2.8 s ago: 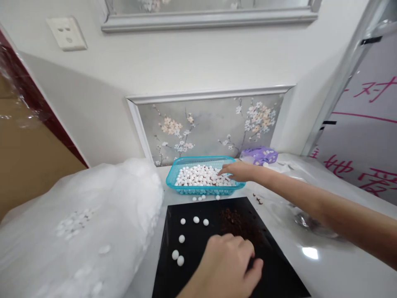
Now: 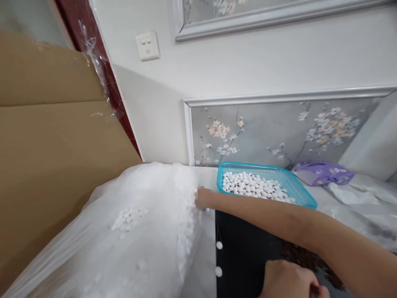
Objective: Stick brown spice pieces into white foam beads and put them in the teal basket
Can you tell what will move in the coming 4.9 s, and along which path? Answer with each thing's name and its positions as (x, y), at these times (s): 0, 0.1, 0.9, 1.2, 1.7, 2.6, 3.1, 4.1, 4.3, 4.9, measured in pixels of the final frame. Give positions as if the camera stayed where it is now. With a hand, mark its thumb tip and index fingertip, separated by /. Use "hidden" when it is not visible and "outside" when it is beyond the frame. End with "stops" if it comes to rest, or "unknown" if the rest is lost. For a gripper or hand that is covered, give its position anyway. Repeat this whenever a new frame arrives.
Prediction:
white foam bead: hidden hidden hidden hidden (263, 221) (269, 224) (277, 229) stops
white foam bead: hidden hidden hidden (285, 275) (294, 265) stops
left hand: (328, 297)/outside (326, 297)/outside (230, 277)/(222, 245) (227, 245)/(224, 240) (267, 224)/(263, 221) (275, 228)/(267, 223) (282, 233)/(275, 229) stops

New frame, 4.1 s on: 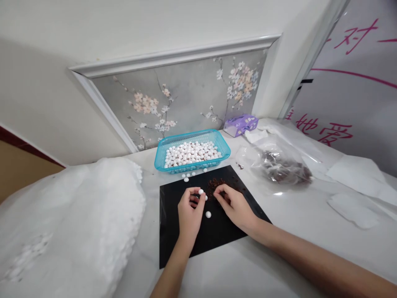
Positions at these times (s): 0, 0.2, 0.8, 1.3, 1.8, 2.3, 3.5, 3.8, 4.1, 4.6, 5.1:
white foam bead: (201, 191) (202, 191) (202, 192) (205, 193) (206, 194) (211, 197) (210, 195) (210, 196) (211, 196) stops
left hand: (203, 193)/(201, 192) (204, 194)/(202, 192) (204, 194)/(202, 192) (207, 196)/(205, 194) (209, 197)/(206, 195) (212, 200)/(212, 197) (211, 199)/(210, 195) (212, 200)/(211, 196) (212, 201)/(212, 197) (213, 203)/(211, 200) (213, 203)/(212, 201)
right hand: (217, 195)/(216, 198) (218, 195)/(214, 194) (216, 198)/(213, 197) (216, 192)/(213, 188) (217, 194)/(216, 193) (217, 194)/(215, 197) (216, 200)/(213, 195) (215, 199)/(214, 196) (216, 200)/(213, 197) (215, 202)/(216, 198) (215, 202)/(215, 200)

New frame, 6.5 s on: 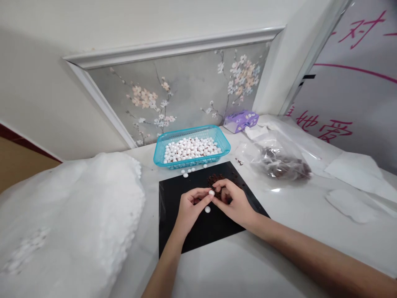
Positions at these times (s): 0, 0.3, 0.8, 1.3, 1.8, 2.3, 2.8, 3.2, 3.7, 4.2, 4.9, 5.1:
white foam bead: (212, 193) (211, 175) hidden hidden hidden hidden hidden hidden hidden hidden hidden hidden
white foam bead: hidden (194, 211) (197, 204) (200, 197) (204, 190) (207, 189) (210, 191) (211, 193) stops
left hand: (212, 197)/(212, 192) (199, 188)/(201, 187) (191, 203)/(194, 203) (196, 206)/(197, 206) (206, 193)/(202, 189) (208, 191)/(208, 187) (211, 194)/(211, 189) (212, 195)/(212, 191) (212, 196)/(212, 193) (212, 198)/(214, 195) (211, 198)/(211, 196) (210, 196)/(211, 197)
right hand: (214, 196)/(214, 190) (213, 177)/(212, 172) (224, 186)/(220, 187) (224, 195)/(221, 200) (219, 191)/(218, 191) (219, 192)/(222, 192) (219, 197)/(225, 200) (220, 198)/(225, 202) (219, 198)/(225, 202) (218, 199)/(211, 196) (218, 200)/(210, 196) (218, 200)/(215, 196)

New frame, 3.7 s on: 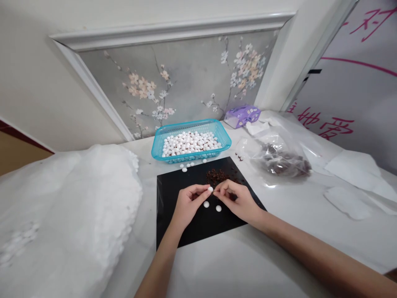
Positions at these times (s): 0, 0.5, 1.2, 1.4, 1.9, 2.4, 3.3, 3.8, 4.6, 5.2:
white foam bead: (207, 204) (207, 204) (207, 204) (207, 204) (207, 204) (202, 203) (203, 188) (210, 192) stops
left hand: (211, 192)/(211, 188) (211, 193)/(213, 191) (210, 193)/(210, 191) (209, 191)/(210, 193) (210, 190)/(212, 200) (203, 202)/(205, 198) (204, 190)/(204, 186) (211, 193)/(213, 190) (210, 194)/(212, 191) (211, 195)/(211, 193)
right hand: (218, 193)/(224, 198) (217, 194)/(209, 192) (217, 195)/(209, 191) (217, 196)/(214, 191) (214, 200)/(212, 196) (219, 144)/(217, 137) (217, 195)/(216, 199) (217, 189)/(214, 191) (215, 197)/(211, 190) (212, 197)/(211, 194)

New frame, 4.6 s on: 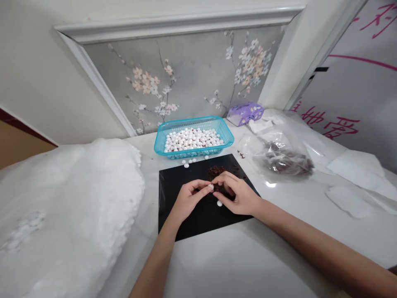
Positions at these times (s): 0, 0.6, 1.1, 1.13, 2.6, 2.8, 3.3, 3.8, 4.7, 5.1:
white foam bead: (220, 203) (220, 203) (220, 203) (220, 203) (234, 218) (229, 201) (208, 185) (200, 178) (209, 189) (208, 189)
left hand: (212, 189)/(213, 186) (212, 190)/(213, 189) (211, 190)/(212, 189) (211, 190)/(212, 189) (211, 194)/(210, 190) (210, 189)/(209, 190) (209, 187)/(208, 184) (200, 180)/(200, 176) (210, 192)/(209, 187) (209, 192)/(209, 187)
right hand: (216, 192)/(213, 185) (214, 192)/(212, 189) (213, 193)/(210, 190) (213, 193)/(210, 190) (235, 222)/(229, 217) (230, 206)/(228, 201) (215, 191)/(212, 187) (213, 195)/(211, 197) (215, 186)/(212, 188) (212, 194)/(209, 188)

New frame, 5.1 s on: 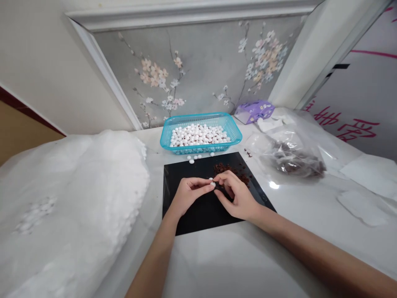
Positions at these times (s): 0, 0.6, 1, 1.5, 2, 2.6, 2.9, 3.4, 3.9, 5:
white foam bead: (192, 161) (192, 161) (192, 161) (192, 161) (192, 161) (195, 163) (197, 169) (200, 172) (216, 185) (215, 184)
left hand: (214, 188)/(214, 183) (214, 188)/(214, 184) (214, 188)/(214, 184) (214, 186)/(214, 180) (209, 181)/(209, 187) (189, 168)/(190, 167) (198, 171)/(197, 169) (201, 173)/(199, 172) (216, 183)/(219, 183) (214, 182)/(219, 186)
right hand: (218, 190)/(215, 184) (215, 189)/(214, 185) (214, 189)/(215, 184) (217, 180)/(217, 175) (203, 153)/(203, 149) (196, 164)/(195, 162) (201, 172)/(196, 169) (221, 189)/(218, 193) (224, 177)/(224, 183) (221, 179)/(220, 181)

